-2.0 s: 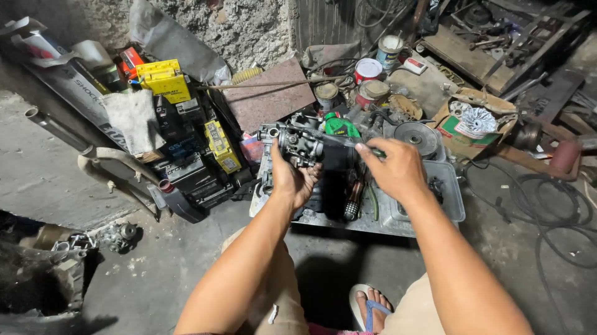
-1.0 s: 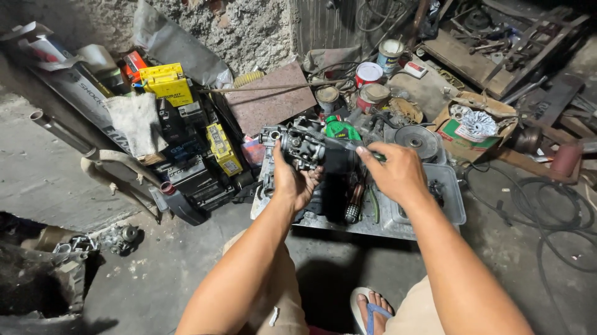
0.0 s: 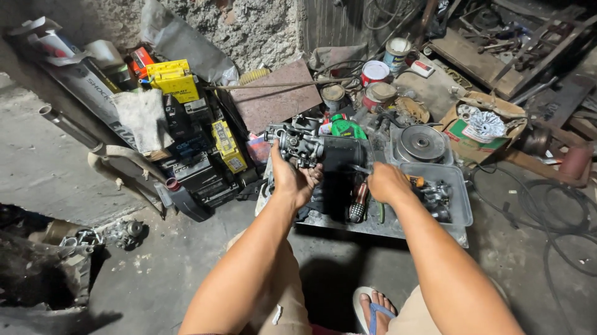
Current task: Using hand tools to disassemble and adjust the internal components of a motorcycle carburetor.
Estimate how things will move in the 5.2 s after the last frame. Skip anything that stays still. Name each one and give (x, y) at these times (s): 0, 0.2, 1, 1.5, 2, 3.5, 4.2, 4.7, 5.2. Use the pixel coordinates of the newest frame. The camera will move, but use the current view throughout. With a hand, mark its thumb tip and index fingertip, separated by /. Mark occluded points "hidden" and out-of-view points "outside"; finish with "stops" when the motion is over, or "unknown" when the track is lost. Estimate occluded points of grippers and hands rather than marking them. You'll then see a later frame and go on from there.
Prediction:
silver metal carburetor: (299, 147) (298, 147) (332, 157) (342, 154) (324, 144) (312, 140) (318, 140) (321, 143) (320, 144)
toothbrush with clear and green handle: (366, 170) (368, 164) (372, 140) (375, 135) (378, 137) (363, 143) (372, 139) (371, 140) (363, 147)
left hand: (275, 140)/(303, 154) (275, 140)/(302, 155) (307, 140)/(338, 159) (366, 170)/(327, 143) (343, 157)/(306, 146) (333, 149)/(293, 143) (332, 155)/(298, 141) (341, 159)/(302, 135) (343, 159)/(302, 135)
right hand: (371, 177)/(376, 169) (372, 171)/(378, 164) (353, 148)/(356, 136) (361, 141)/(366, 147) (380, 134)/(381, 145) (374, 145)/(380, 152) (379, 144)/(383, 152) (377, 143)/(395, 136) (373, 150)/(384, 152)

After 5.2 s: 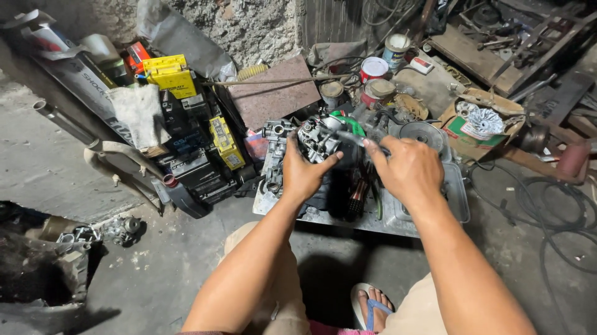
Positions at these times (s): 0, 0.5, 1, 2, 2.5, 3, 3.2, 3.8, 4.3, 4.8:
left hand: (341, 154)/(300, 130) (336, 154)/(294, 129) (337, 159)/(298, 129) (343, 156)/(301, 126) (338, 156)/(296, 125) (336, 153)/(293, 127) (339, 157)/(298, 128) (336, 156)/(294, 125) (333, 151)/(289, 125) (330, 154)/(289, 125)
right hand: (370, 145)/(382, 147) (379, 141)/(392, 140) (375, 148)/(394, 143) (364, 149)/(371, 149) (364, 152)/(368, 153) (368, 152)/(370, 152) (365, 153)/(368, 154) (366, 151)/(370, 149) (373, 148)/(377, 148) (372, 152)/(378, 151)

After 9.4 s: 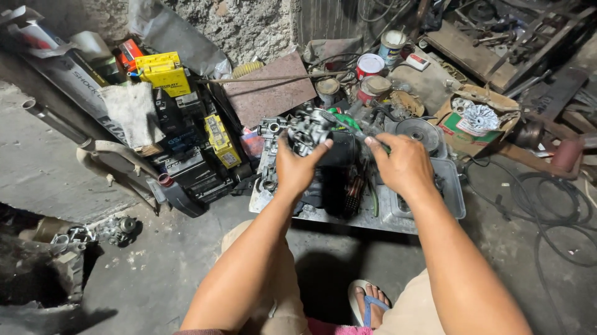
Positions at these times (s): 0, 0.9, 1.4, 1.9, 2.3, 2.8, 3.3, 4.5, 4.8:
toothbrush with clear and green handle: (360, 135) (366, 167) (368, 162) (371, 129) (358, 131) (356, 134) (360, 133) (363, 126) (368, 128)
left hand: (330, 142)/(289, 131) (313, 129)/(299, 139) (299, 127)/(293, 140) (304, 127)/(304, 143) (310, 128)/(294, 143) (299, 127)/(305, 139) (293, 122)/(307, 129) (299, 126)/(311, 129) (309, 124)/(311, 135)
right hand: (372, 141)/(376, 138) (375, 175)/(377, 168) (375, 168)/(377, 163) (375, 133)/(382, 136) (367, 139)/(376, 136) (362, 140)/(369, 139) (366, 137)/(373, 139) (372, 136)/(380, 135) (376, 134)/(384, 138)

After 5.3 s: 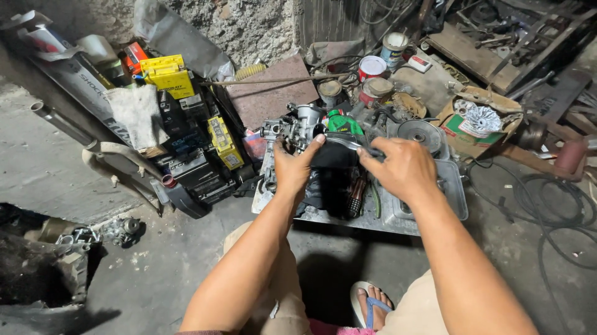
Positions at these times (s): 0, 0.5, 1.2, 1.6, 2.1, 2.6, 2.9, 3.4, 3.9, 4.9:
silver metal carburetor: (300, 131) (308, 133) (316, 134) (313, 133) (312, 133) (319, 134) (316, 133) (316, 134) (319, 131) (330, 117)
left hand: (323, 137)/(290, 136) (333, 145)/(292, 132) (338, 149)/(295, 129) (337, 147)/(294, 128) (337, 148)/(294, 129) (341, 151)/(298, 128) (339, 150)/(296, 128) (339, 150)/(297, 128) (340, 145)/(300, 128) (348, 133)/(312, 113)
right hand: (361, 153)/(373, 150) (359, 149)/(373, 154) (357, 152)/(369, 160) (357, 151)/(361, 156) (355, 151)/(358, 160) (357, 153)/(362, 169) (357, 153)/(367, 152) (361, 153)/(365, 175) (355, 158)/(359, 157) (361, 144)/(361, 153)

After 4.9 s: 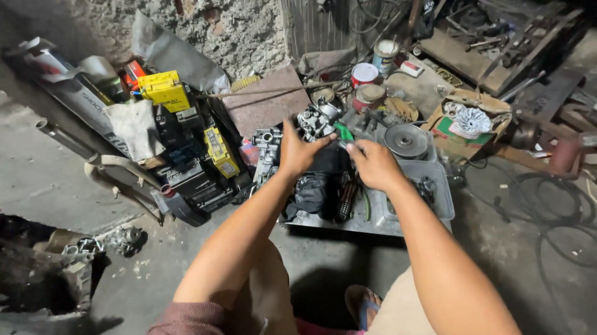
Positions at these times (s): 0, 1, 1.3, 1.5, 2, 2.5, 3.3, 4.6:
silver metal carburetor: (316, 121) (312, 121) (300, 124) (297, 117) (298, 119) (297, 119) (300, 119) (305, 120)
toothbrush with clear and green handle: (345, 145) (352, 153) (344, 159) (348, 147) (353, 108) (344, 109) (347, 114) (351, 131)
left hand: (335, 136)/(298, 117) (309, 114)/(299, 129) (298, 99)/(306, 121) (294, 106)/(299, 127) (289, 103)/(299, 128) (285, 107)/(296, 130) (286, 107)/(297, 129) (289, 104)/(303, 124)
right hand: (349, 146)/(350, 155) (356, 153)/(359, 149) (345, 160)/(347, 154) (354, 149)/(356, 143) (362, 109)/(367, 114) (350, 113)/(356, 110) (355, 117)/(354, 112) (359, 139)/(360, 141)

